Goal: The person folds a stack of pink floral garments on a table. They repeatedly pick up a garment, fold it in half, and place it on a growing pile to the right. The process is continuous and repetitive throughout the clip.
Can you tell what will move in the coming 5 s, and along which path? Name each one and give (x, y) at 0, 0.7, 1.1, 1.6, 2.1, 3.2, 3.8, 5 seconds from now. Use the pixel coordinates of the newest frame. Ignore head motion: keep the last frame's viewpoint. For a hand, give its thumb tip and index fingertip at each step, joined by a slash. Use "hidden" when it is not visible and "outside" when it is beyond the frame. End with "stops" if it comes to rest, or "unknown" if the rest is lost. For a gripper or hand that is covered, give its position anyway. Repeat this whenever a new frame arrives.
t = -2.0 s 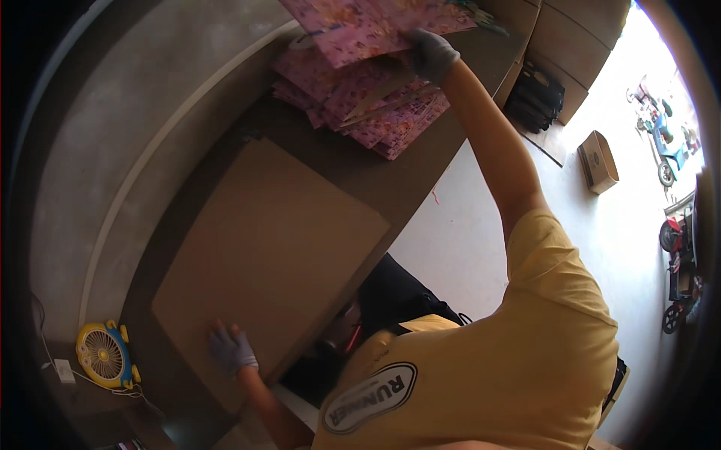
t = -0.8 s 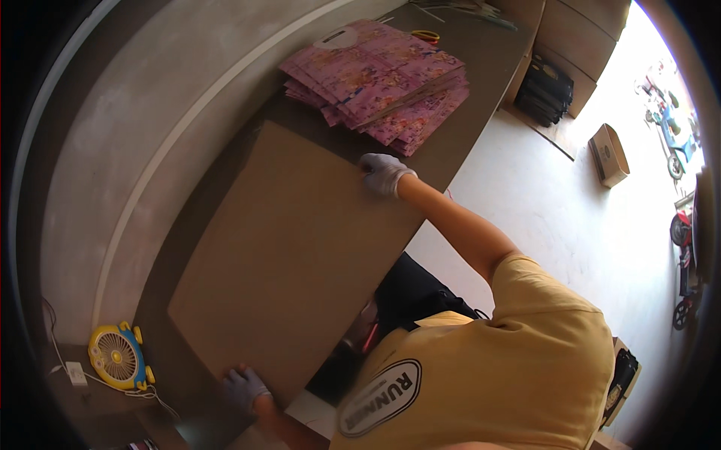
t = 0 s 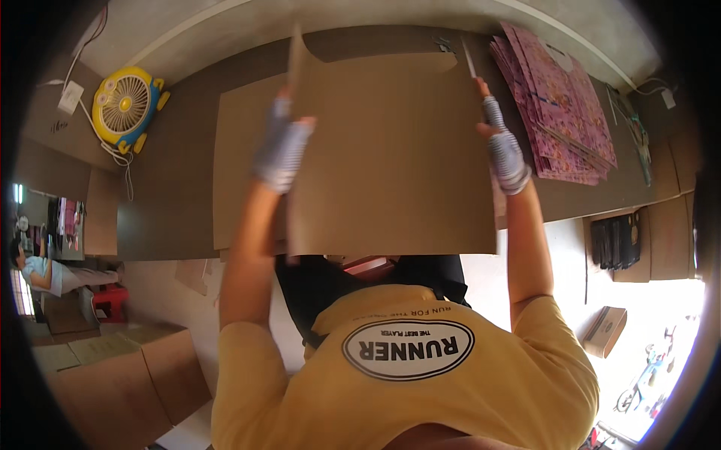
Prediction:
pink floral paper garment: (389, 157) (390, 169) (385, 175) (386, 182) (379, 156) (371, 172) (371, 152) (390, 144)
left hand: (304, 118)/(296, 94) (366, 134)/(361, 110) (365, 126)/(357, 103) (357, 112)/(345, 90) (327, 80)/(315, 65) (358, 97)/(355, 78) (376, 118)/(370, 97) (406, 198)/(400, 167)
right hand: (478, 128)/(478, 83) (383, 154)/(400, 120) (374, 137)/(382, 105) (372, 115)/(375, 89) (370, 124)/(370, 96) (389, 83)/(390, 61) (426, 238)/(440, 204) (318, 106)/(316, 87)

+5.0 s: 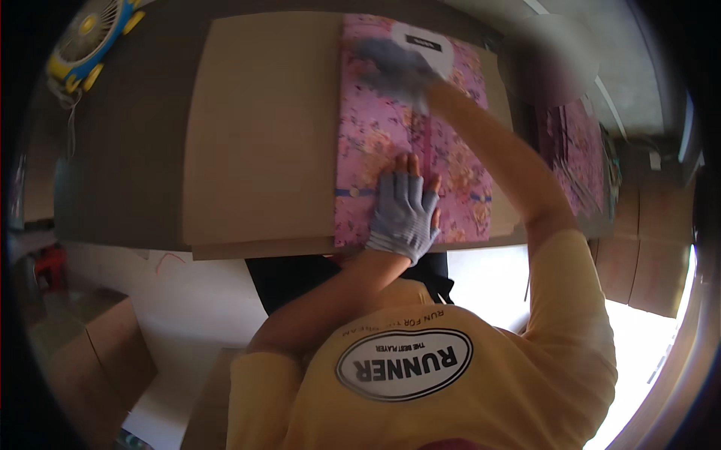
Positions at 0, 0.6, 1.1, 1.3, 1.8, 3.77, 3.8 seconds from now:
pink floral paper garment: (417, 135) (415, 149) (423, 155) (411, 170) (400, 174) (405, 179) (409, 180)
left hand: (438, 211)/(440, 177) (443, 216)/(441, 180) (441, 224)/(445, 195) (412, 228)/(418, 201) (412, 212)/(398, 207) (467, 206)/(470, 153) (467, 206)/(470, 153)
right hand: (364, 72)/(363, 45) (281, 89)/(272, 48) (286, 339)/(252, 313) (349, 349)/(342, 338) (421, 260)/(394, 278) (452, 271)/(443, 257) (452, 272)/(439, 261)

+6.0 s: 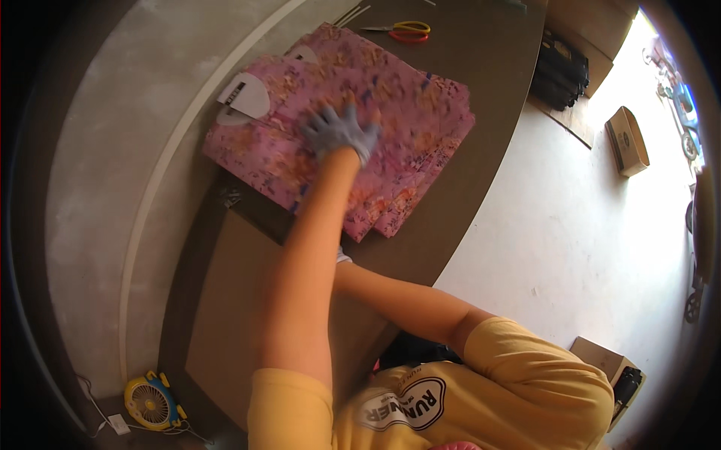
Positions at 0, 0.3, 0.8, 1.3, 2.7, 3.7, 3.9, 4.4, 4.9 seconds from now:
pink floral paper garment: (321, 129) (333, 148) (326, 146) (279, 189) stops
pink floral paper garment: (248, 315) (248, 315) (257, 327) (268, 338) (254, 378) (266, 373) (268, 367) (275, 364) (291, 349)
left hand: (364, 122)/(332, 96) (384, 149)/(359, 115) (385, 145)/(360, 113) (259, 387)/(243, 384) (250, 415)/(248, 415) (255, 340)/(236, 332) (261, 342)/(243, 335) (267, 342)/(244, 334) (284, 344)/(263, 333)
right hand: (299, 255)/(285, 253) (299, 269)/(287, 263) (289, 273)/(285, 263) (304, 247)/(300, 237) (297, 171)/(299, 157) (238, 324)/(220, 308) (248, 327)/(230, 305) (260, 330)/(244, 309) (246, 275)/(224, 261)

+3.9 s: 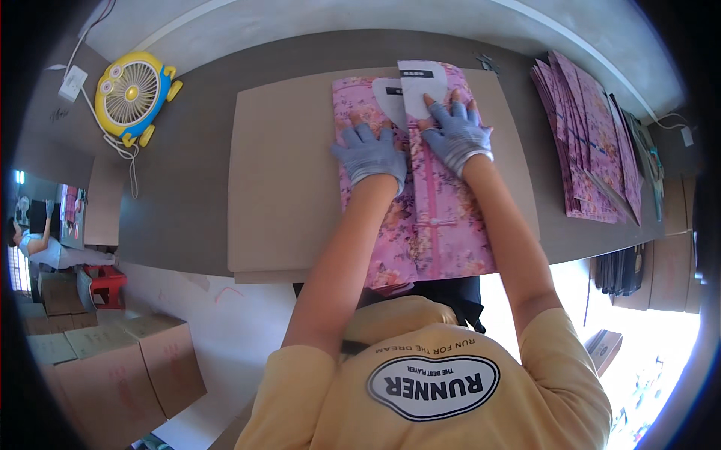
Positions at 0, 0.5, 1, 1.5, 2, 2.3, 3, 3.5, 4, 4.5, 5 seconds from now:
pink floral paper garment: (415, 174) (413, 182) (424, 188) (416, 178) (417, 202) (418, 198) (423, 192) (429, 190) (597, 130) (595, 122) (595, 122)
pink floral paper garment: (282, 174) (282, 174) (282, 174) (282, 174) (282, 174) (282, 174) (282, 174) (282, 174) (282, 174) (388, 169) (386, 164)
left hand: (398, 150)/(384, 126) (397, 157)/(386, 127) (417, 176)/(412, 147) (430, 178)/(418, 145) (446, 224)/(432, 187) (446, 203)/(433, 170) (450, 265)/(449, 228) (435, 250)/(443, 225) (434, 276)/(440, 243) (423, 279)/(435, 256) (342, 248)/(337, 223)
right hand: (424, 129)/(430, 99) (412, 143)/(421, 115) (437, 102)/(438, 75) (395, 149)/(393, 135) (308, 61)/(309, 60) (302, 83)/(304, 62) (303, 337)/(289, 320) (439, 267)/(422, 266) (604, 208)/(612, 194) (527, 172)/(539, 161) (540, 151)/(544, 149)

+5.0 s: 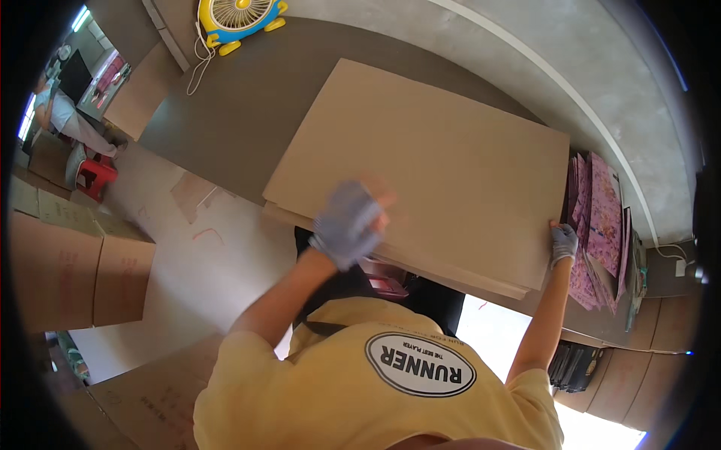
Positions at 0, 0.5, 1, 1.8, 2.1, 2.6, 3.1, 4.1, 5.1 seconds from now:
pink floral paper garment: (428, 174) (431, 181) (454, 193) (438, 200) (439, 195) (441, 185) (439, 189) (443, 193) (623, 222)
left hand: (377, 220)/(385, 196) (312, 138)/(297, 130) (457, 174)/(449, 144) (438, 167)/(435, 143) (449, 171)/(453, 148) (450, 173)/(452, 150) (463, 179)/(458, 150) (434, 287)/(450, 253) (448, 316)/(481, 299)
right hand: (548, 221)/(551, 222) (553, 225)/(554, 222) (502, 175)/(512, 150) (444, 188)/(459, 162) (489, 138)/(492, 130) (468, 234)/(476, 205) (423, 113)/(427, 92) (311, 288)/(296, 268) (606, 271)/(611, 267)

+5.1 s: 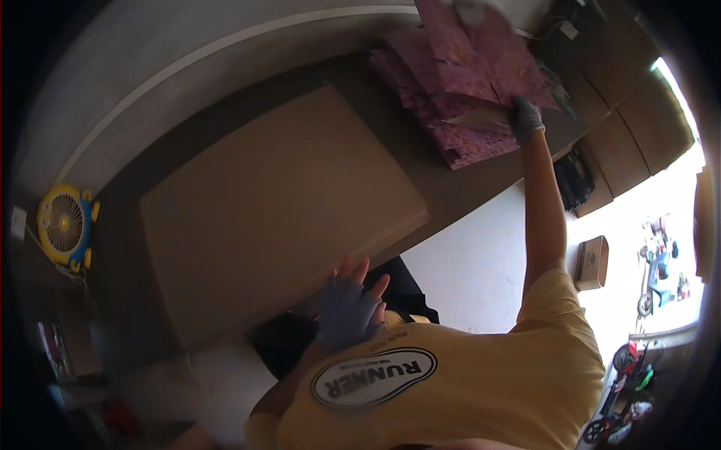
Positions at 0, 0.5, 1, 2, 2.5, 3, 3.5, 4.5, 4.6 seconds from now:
pink floral paper garment: (479, 56) (458, 66) stops
pink floral paper garment: (287, 214) (268, 222) (269, 213) (290, 222) (294, 224) (296, 229) (299, 231) (292, 222) (294, 221)
left hand: (381, 305)/(386, 273) (341, 286)/(324, 256) (264, 272)/(257, 264) (271, 197)/(251, 175) (266, 204)/(249, 184) (265, 198)/(249, 178) (266, 201)/(252, 182) (283, 206)/(272, 182) (284, 205)/(273, 181)
right hand: (508, 108)/(509, 100) (396, 158)/(405, 131) (403, 121)/(410, 117) (283, 183)/(277, 159) (287, 210)/(284, 178) (314, 155)/(311, 131) (295, 206)/(286, 175) (295, 173)/(288, 158) (293, 155)/(287, 141)

